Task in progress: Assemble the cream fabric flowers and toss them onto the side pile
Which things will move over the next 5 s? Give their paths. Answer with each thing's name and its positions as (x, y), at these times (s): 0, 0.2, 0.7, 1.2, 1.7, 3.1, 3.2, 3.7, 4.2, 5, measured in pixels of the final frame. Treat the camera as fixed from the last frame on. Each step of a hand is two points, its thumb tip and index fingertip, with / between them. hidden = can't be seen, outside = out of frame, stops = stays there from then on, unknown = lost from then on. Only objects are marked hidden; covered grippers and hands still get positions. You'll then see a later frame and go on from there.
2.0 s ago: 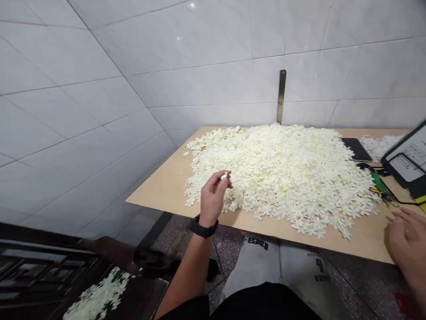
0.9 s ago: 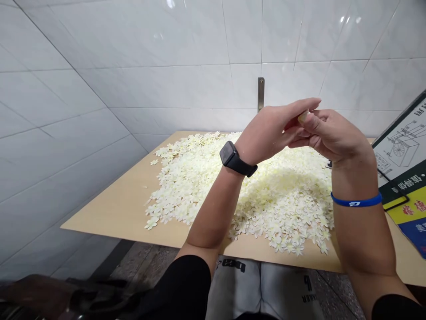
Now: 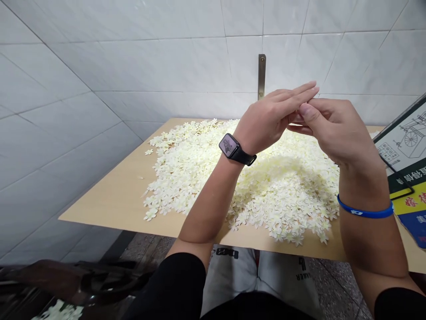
small stack of cream fabric flowers: (299, 114) (305, 105) (307, 107) (308, 106) (309, 106) (305, 113) (306, 107) hidden hidden hidden
left hand: (294, 113)/(320, 101) (302, 112)/(316, 101) (303, 108)/(330, 92) (313, 122)/(350, 98) (300, 110)/(333, 81) (292, 109)/(325, 94) (291, 108)/(321, 99) (308, 114)/(322, 91) (306, 123)/(335, 104) (311, 112)/(327, 103)
right hand: (295, 106)/(292, 124) (292, 110)/(293, 126) (314, 98)/(305, 124) (296, 120)/(303, 122) (313, 94)/(300, 118) (311, 97)/(298, 116) (318, 92)/(297, 118) (301, 99)/(297, 117) (296, 117)/(285, 124) (314, 108)/(290, 131)

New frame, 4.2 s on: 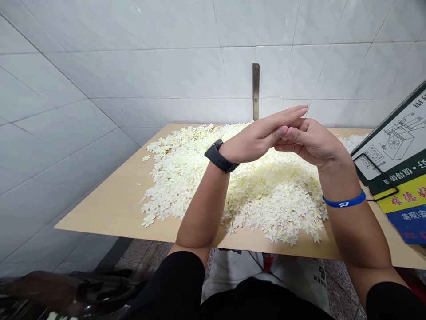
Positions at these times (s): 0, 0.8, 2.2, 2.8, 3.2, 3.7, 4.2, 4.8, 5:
left hand: (293, 132)/(319, 115) (297, 123)/(311, 114) (281, 120)/(306, 117) (293, 120)/(284, 132) (293, 119)/(299, 119) (289, 114)/(294, 105) (286, 110)/(297, 106) (287, 105)/(286, 110) (284, 106)/(283, 112)
right hand: (284, 127)/(276, 132) (296, 122)/(279, 139) (289, 116)/(279, 128) (296, 107)/(282, 137) (298, 109)/(286, 128) (299, 105)/(299, 112) (298, 110)/(296, 111) (293, 113)/(295, 112) (292, 112)/(295, 114)

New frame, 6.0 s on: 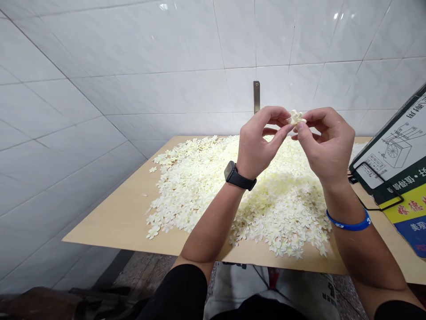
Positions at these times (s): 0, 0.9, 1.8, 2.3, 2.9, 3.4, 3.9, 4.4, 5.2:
small stack of cream fabric flowers: (296, 119) (290, 124) (289, 133) (288, 121) (271, 162) (279, 175) (276, 173) (277, 174) (274, 172)
left hand: (292, 126)/(289, 118) (296, 130)/(291, 128) (292, 123)/(287, 129) (295, 124)/(286, 124) (271, 166)/(267, 166) (281, 182)/(280, 176) (277, 176)/(275, 176) (278, 178)/(278, 177) (273, 174)/(274, 173)
right hand: (296, 122)/(300, 126) (289, 128)/(290, 137) (290, 122)/(295, 128) (293, 121)/(295, 123) (284, 162)/(283, 166) (280, 177)/(280, 175) (284, 174)/(282, 179) (279, 176)/(280, 177) (287, 171)/(288, 176)

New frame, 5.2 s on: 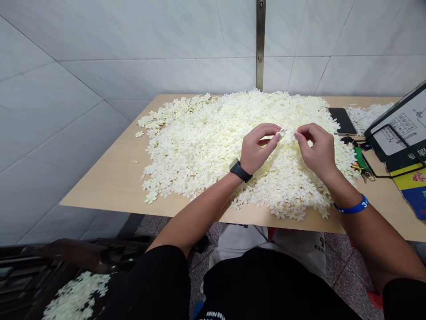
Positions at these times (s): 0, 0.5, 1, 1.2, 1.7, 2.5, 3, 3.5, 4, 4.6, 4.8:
small stack of cream fabric flowers: (282, 133) (286, 137) (283, 134) (283, 133) (283, 134) (287, 138) (284, 136) (287, 139) stops
left hand: (282, 135)/(281, 136) (288, 142)/(285, 140) (283, 137)/(281, 137) (281, 136)/(280, 137) (282, 136)/(280, 136) (288, 143)/(286, 142) (283, 137)/(282, 139) (288, 142)/(287, 143) stops
right hand: (297, 134)/(297, 139) (289, 137)/(288, 141) (299, 135)/(300, 143) (300, 131)/(301, 136) (292, 135)/(291, 134) (292, 138)/(288, 143) (299, 132)/(300, 142) (289, 139)/(288, 144) (292, 139)/(288, 144) (292, 139)/(291, 145) (295, 138)/(295, 145)

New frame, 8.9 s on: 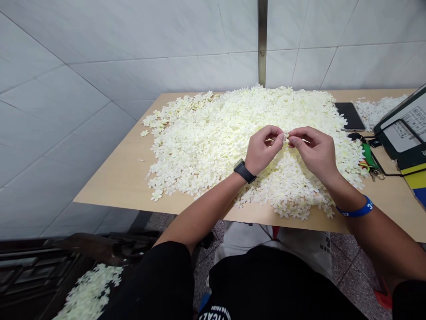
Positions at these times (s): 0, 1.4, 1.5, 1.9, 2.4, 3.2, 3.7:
right hand: (290, 138)/(289, 138) (286, 142)/(289, 141) (286, 143)/(288, 147) (290, 139)/(289, 145) (290, 139)/(291, 141) (297, 129)/(301, 137) (294, 136)/(295, 141)

